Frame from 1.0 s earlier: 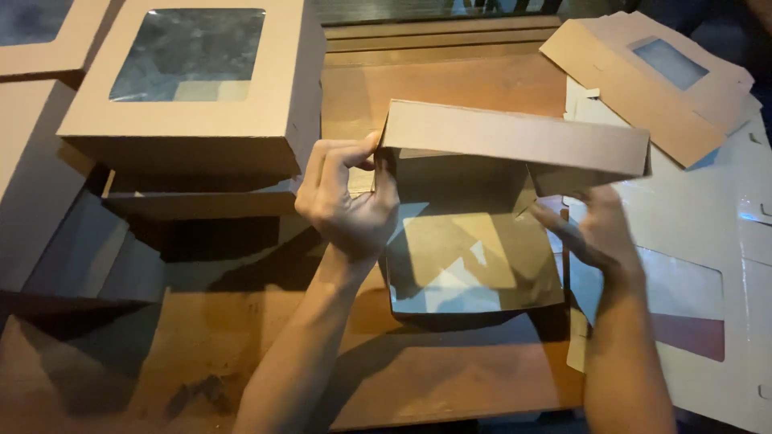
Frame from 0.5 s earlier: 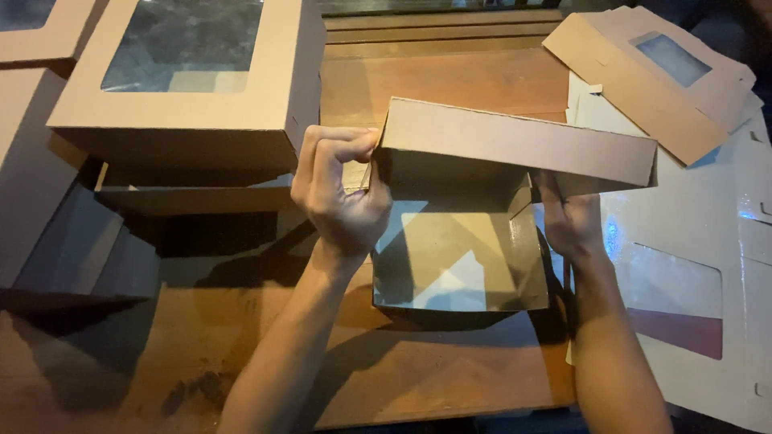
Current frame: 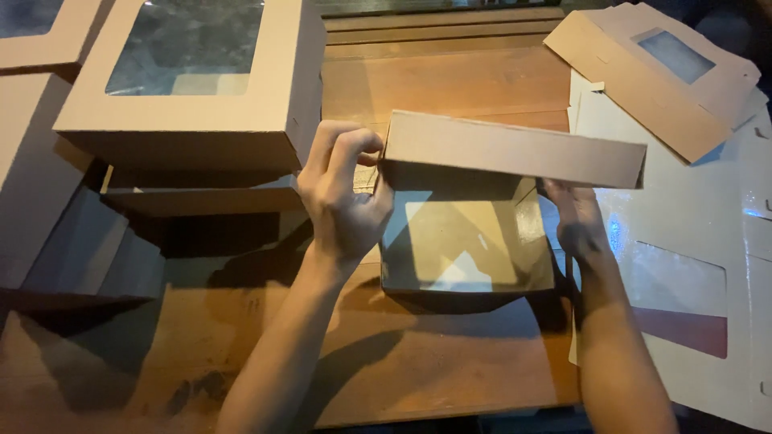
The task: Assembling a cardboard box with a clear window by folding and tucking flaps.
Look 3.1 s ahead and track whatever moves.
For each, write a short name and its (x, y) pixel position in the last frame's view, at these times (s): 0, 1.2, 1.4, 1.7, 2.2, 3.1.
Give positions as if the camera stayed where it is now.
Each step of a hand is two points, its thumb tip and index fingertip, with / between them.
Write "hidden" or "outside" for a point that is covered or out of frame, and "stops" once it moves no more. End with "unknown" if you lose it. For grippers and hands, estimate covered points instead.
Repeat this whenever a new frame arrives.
brown cardboard box with clear window: (485, 203) (448, 156) (443, 150) (441, 146) (441, 148) (475, 121)
left hand: (380, 149)/(382, 144) (391, 225)/(385, 172) (393, 229)/(376, 167) (401, 228)/(368, 164) (394, 224)/(375, 182) (395, 234)/(360, 181)
right hand: (543, 183)/(524, 166) (543, 179)/(533, 159) (536, 178)/(527, 160) (527, 181)/(523, 163) (519, 189)/(520, 171) (541, 201)/(572, 138)

